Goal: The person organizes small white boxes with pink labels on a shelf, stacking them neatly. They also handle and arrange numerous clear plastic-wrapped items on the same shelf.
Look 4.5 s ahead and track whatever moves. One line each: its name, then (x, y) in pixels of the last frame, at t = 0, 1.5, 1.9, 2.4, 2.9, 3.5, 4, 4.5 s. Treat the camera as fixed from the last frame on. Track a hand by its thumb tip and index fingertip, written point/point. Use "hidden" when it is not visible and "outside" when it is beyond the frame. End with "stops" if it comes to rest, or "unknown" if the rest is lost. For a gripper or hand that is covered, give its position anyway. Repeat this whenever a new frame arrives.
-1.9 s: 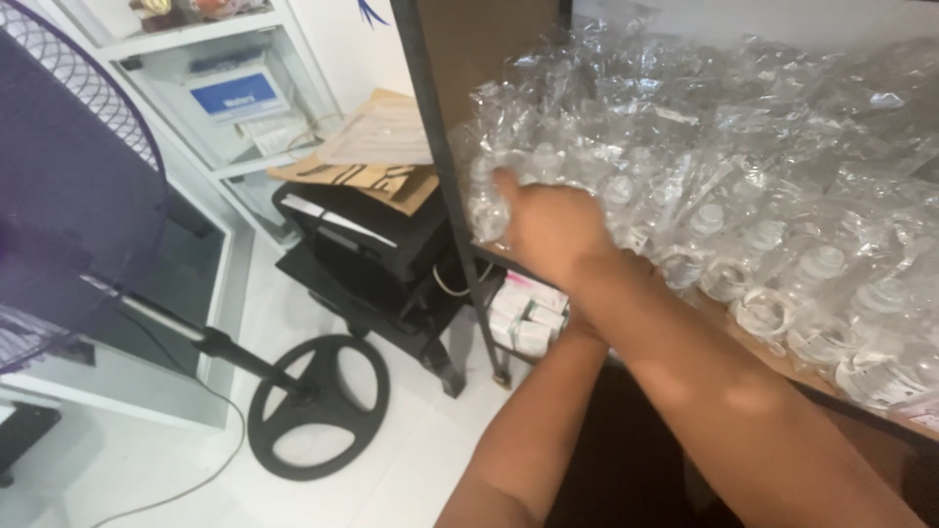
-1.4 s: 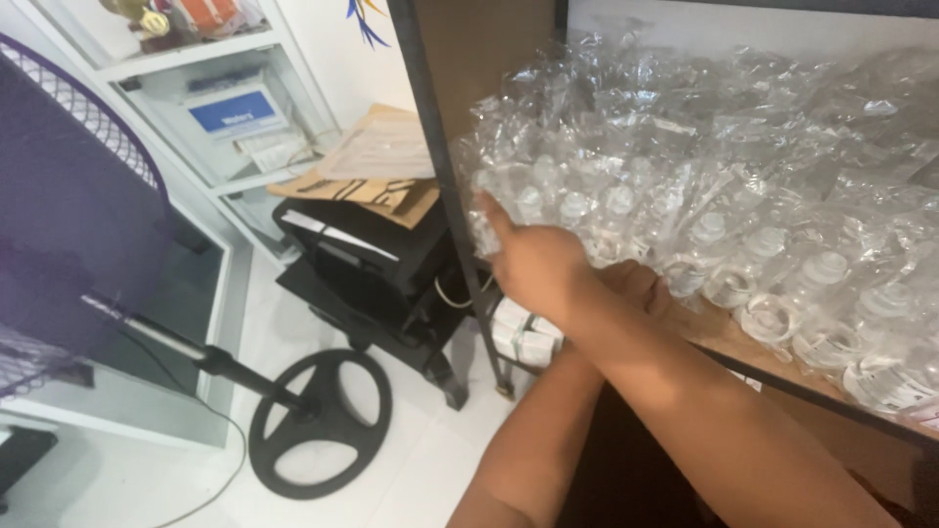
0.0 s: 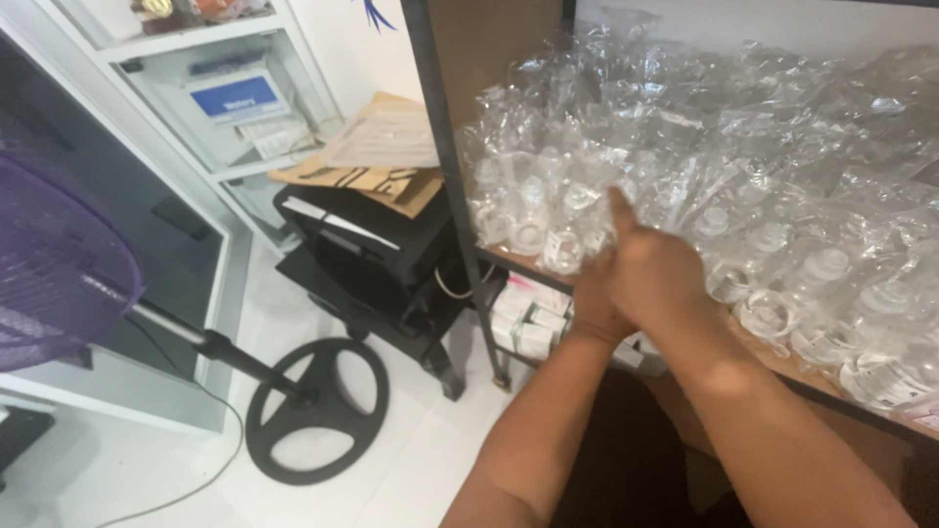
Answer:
left hand: (652, 279)/(638, 260) (662, 274)/(644, 285) stops
right hand: (605, 254)/(614, 189) (678, 292)/(728, 227) (672, 320)/(712, 250) (717, 312)/(779, 249) (730, 336)/(803, 273) (753, 343)/(823, 286) (801, 367)/(899, 313) (860, 386)/outside

